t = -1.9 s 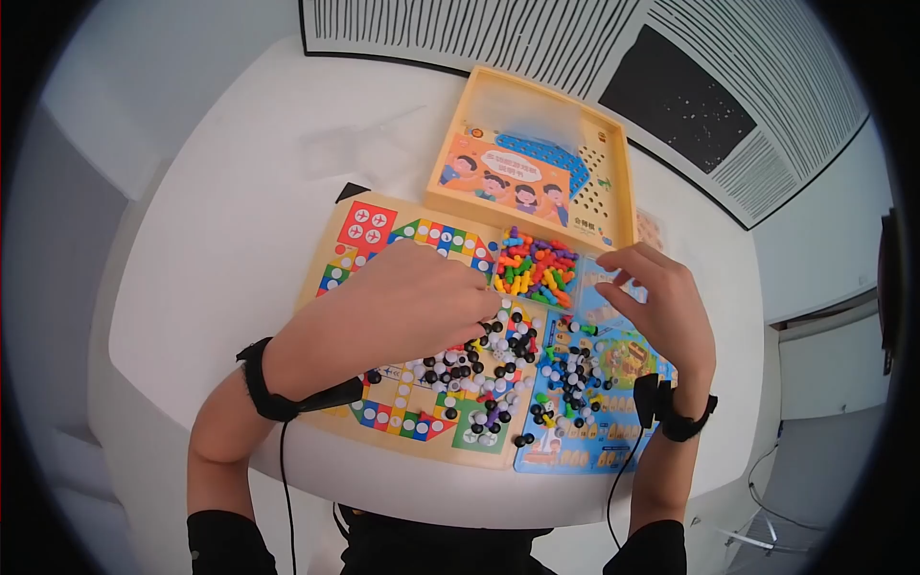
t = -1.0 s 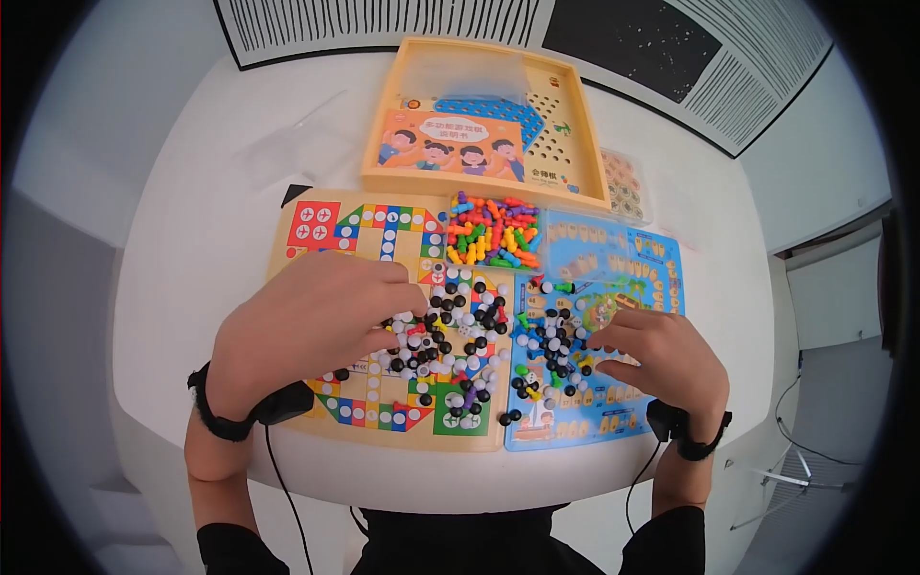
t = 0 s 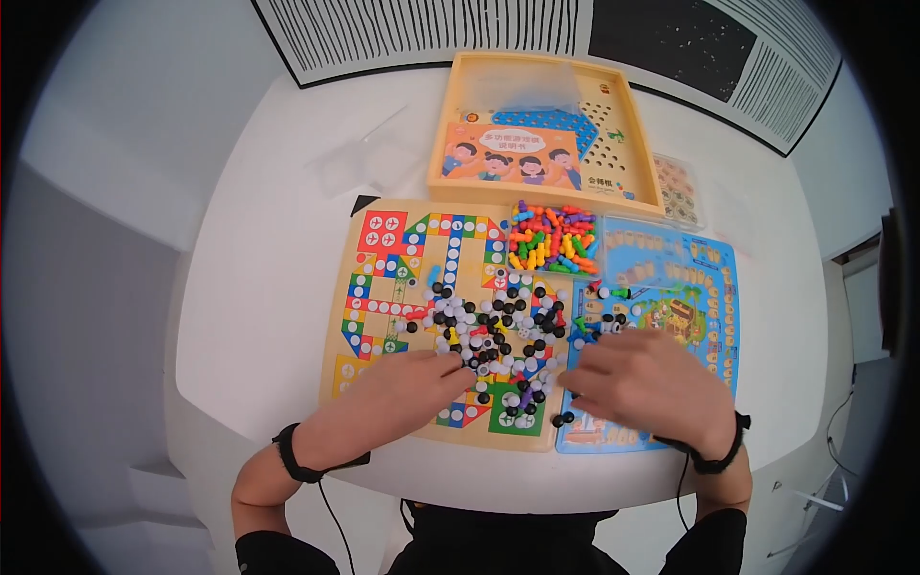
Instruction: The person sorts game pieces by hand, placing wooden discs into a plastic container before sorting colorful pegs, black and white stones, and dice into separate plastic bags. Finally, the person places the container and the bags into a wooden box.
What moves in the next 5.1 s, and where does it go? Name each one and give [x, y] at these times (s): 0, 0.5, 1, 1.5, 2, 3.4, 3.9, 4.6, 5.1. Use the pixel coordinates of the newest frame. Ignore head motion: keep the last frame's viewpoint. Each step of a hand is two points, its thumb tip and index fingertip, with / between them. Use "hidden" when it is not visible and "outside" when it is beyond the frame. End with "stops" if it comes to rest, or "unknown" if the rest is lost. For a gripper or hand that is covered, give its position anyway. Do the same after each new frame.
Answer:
red peg: [417, 315] [417, 315] [417, 315] [421, 312] [436, 269] hidden hidden hidden hidden
left hand: [443, 396]/[459, 386] [425, 348]/[425, 335] [398, 325]/[392, 308] [412, 321]/[410, 309] [433, 279]/[426, 267] [434, 309]/[434, 292] [455, 376]/[477, 324] [469, 417]/[482, 393] [456, 363]/[458, 355]
right hand: [593, 394]/[580, 371] [556, 391]/[553, 391] [612, 261]/[616, 250] [652, 252]/[658, 244] [650, 251]/[654, 240] [655, 294]/[659, 276] [593, 359]/[580, 331] [566, 403]/[556, 386] [657, 347]/[647, 322]

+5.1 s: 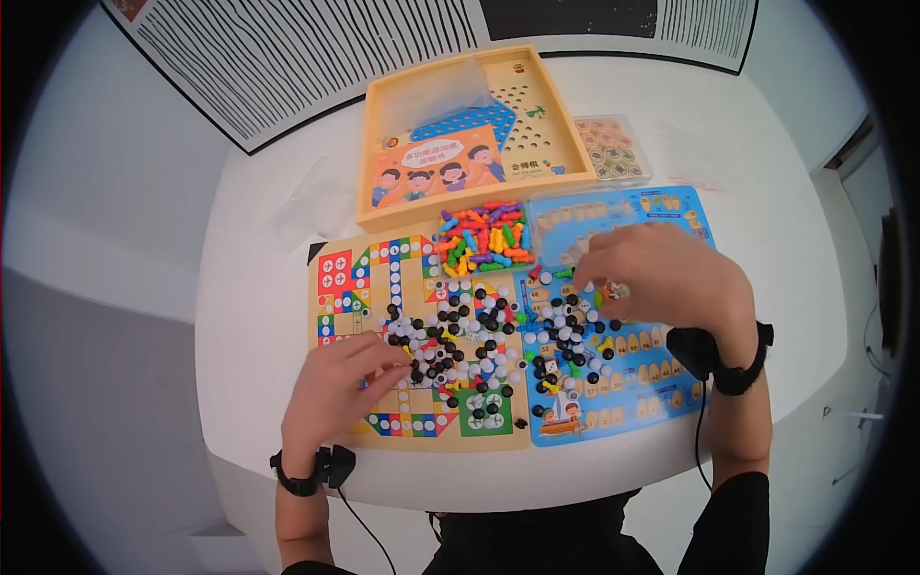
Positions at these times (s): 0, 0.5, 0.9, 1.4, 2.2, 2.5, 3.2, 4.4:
left hand: [407, 379]/[406, 371] [329, 323]/[325, 318] [317, 320]/[313, 309] [384, 388]/[386, 343] [483, 313]/[480, 238] [468, 317]/[456, 234] [481, 322]/[476, 238] [449, 278]/[438, 247]
right hand: [609, 322]/[591, 299] [633, 273]/[621, 250] [620, 282]/[611, 259] [609, 294]/[599, 269] [546, 274]/[528, 229] [526, 303]/[503, 240] [523, 317]/[497, 236] [624, 225]/[636, 215]

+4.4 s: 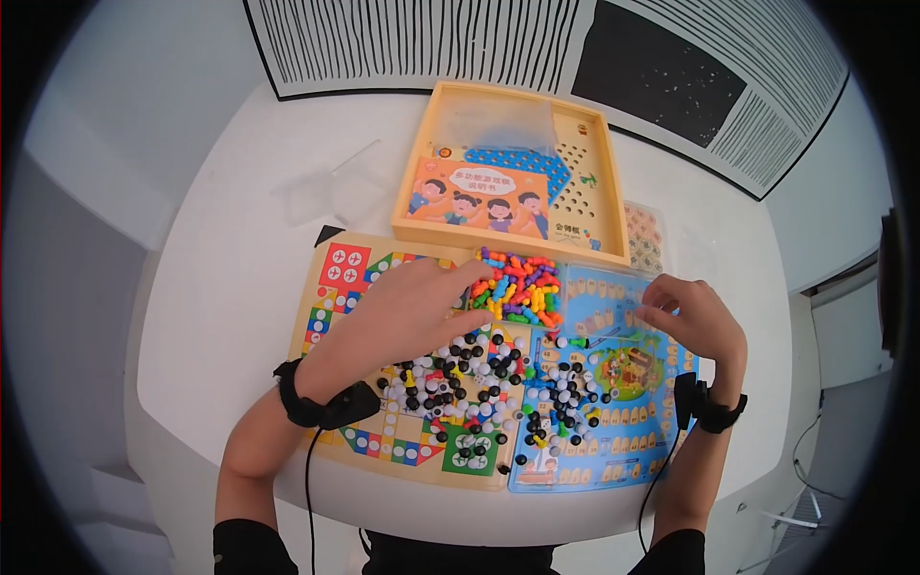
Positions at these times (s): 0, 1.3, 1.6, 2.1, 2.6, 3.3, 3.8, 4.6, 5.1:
clear plastic container of colorful pegs: [516, 289] [524, 291] [530, 291] [512, 287] [481, 285] [479, 284] [403, 270] [395, 270] [395, 270]
left hand: [482, 318]/[474, 282] [477, 299]/[490, 276] [476, 298]/[485, 275] [470, 301]/[473, 261] [474, 330]/[485, 265] [487, 343]/[519, 301] [422, 279]/[414, 257] [329, 150]/[349, 111] [352, 189]/[348, 141]
right hand: [641, 314]/[651, 308] [553, 350]/[536, 304] [592, 321]/[590, 287] [571, 318]/[561, 291] [543, 340]/[529, 293] [699, 254]/[701, 244] [686, 257]/[689, 243] [661, 276]/[665, 251] [685, 280]/[689, 257]

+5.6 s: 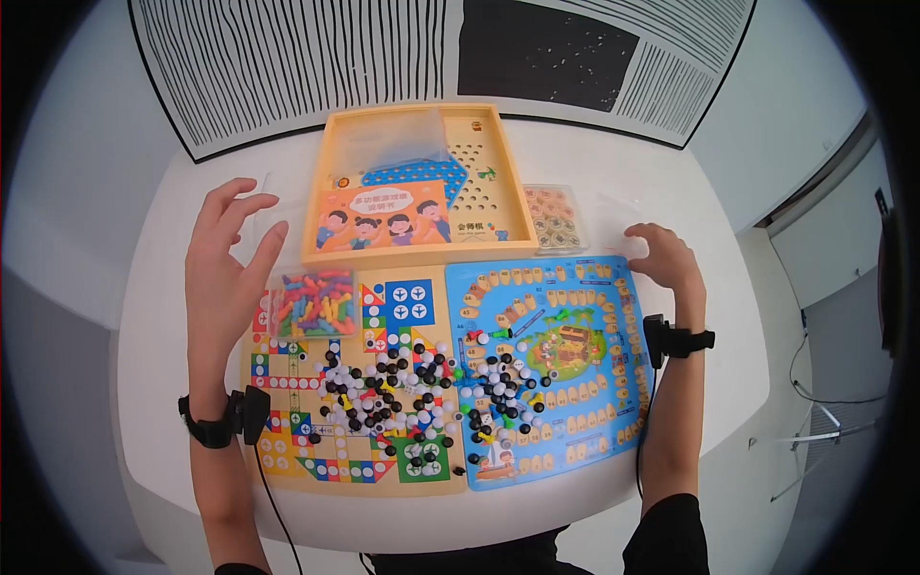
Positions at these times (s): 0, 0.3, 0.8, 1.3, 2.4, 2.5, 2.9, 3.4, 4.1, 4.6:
small clear zip bag: [618, 224] [626, 227] [453, 344] [432, 357] [409, 369] [408, 369] [396, 365] [391, 305] [418, 353] [426, 360]
left hand: [274, 229]/[268, 203] [280, 234]/[276, 207] [462, 406]/[462, 303] [433, 365]/[416, 308] [434, 410]/[415, 354] [429, 415]/[417, 348] [427, 419]/[440, 314] [404, 336]/[397, 260] [436, 394]/[440, 292] [439, 390]/[448, 307]
right hand: [634, 264]/[630, 239] [642, 228]/[641, 228] [473, 348]/[476, 342] [459, 332]/[473, 330] [443, 362]/[432, 346] [439, 379]/[427, 361] [442, 397]/[429, 386] [481, 382]/[468, 366] [501, 358]/[483, 349] [495, 334]/[481, 315]

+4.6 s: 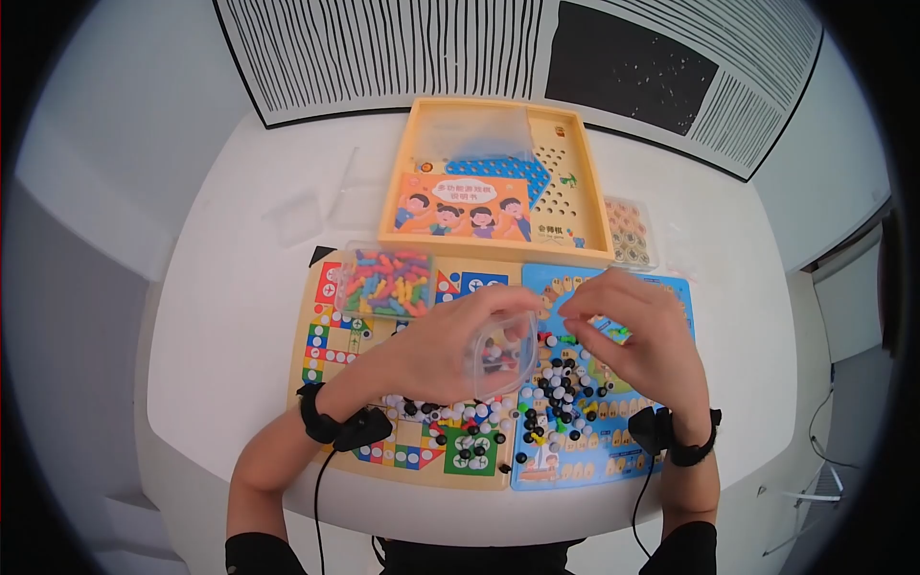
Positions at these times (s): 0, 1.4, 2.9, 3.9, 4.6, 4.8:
small clear zip bag: [500, 354] [504, 343] [510, 348] [509, 344] [465, 359] [417, 386]
left hand: [508, 385]/[534, 304] [521, 371]/[538, 288] [522, 379]/[537, 298] [520, 373]/[537, 293] [503, 400]/[505, 292] [465, 421]/[452, 316]
right hand: [575, 337]/[568, 316] [579, 346]/[571, 335] [543, 341]/[539, 333] [650, 329]/[645, 316] [577, 433]/[575, 418] [558, 438]/[560, 428]

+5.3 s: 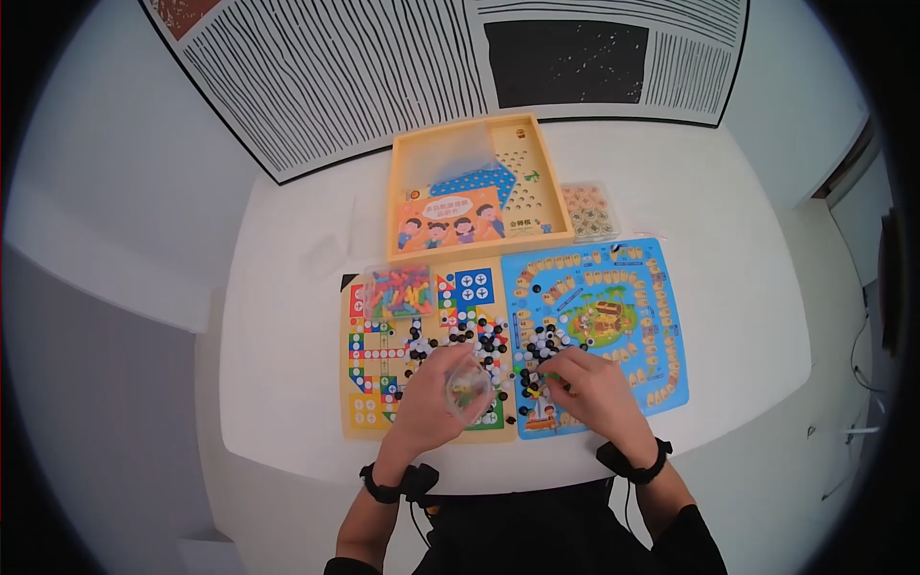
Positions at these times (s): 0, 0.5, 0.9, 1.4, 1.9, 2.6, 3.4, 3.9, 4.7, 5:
small clear zip bag: [466, 390] [472, 389] [480, 389] [489, 391] [472, 392] [468, 385] [466, 390] [472, 391] [453, 398] [398, 386]
left hand: [489, 395]/[465, 342] [489, 391]/[474, 352] [495, 391]/[484, 353] [507, 393]/[495, 356] [488, 396]/[475, 353] [488, 387]/[473, 350] [484, 391]/[465, 351] [490, 389]/[476, 358] [474, 396]/[453, 360] [428, 386]/[388, 351]
right hand: [552, 386]/[547, 372] [580, 359]/[577, 342] [573, 371]/[568, 355] [554, 356]/[553, 335] [567, 356]/[568, 340] [537, 399]/[534, 385] [548, 385]/[533, 371] [515, 373]/[507, 348] [473, 386]/[463, 365] [491, 397]/[473, 382]

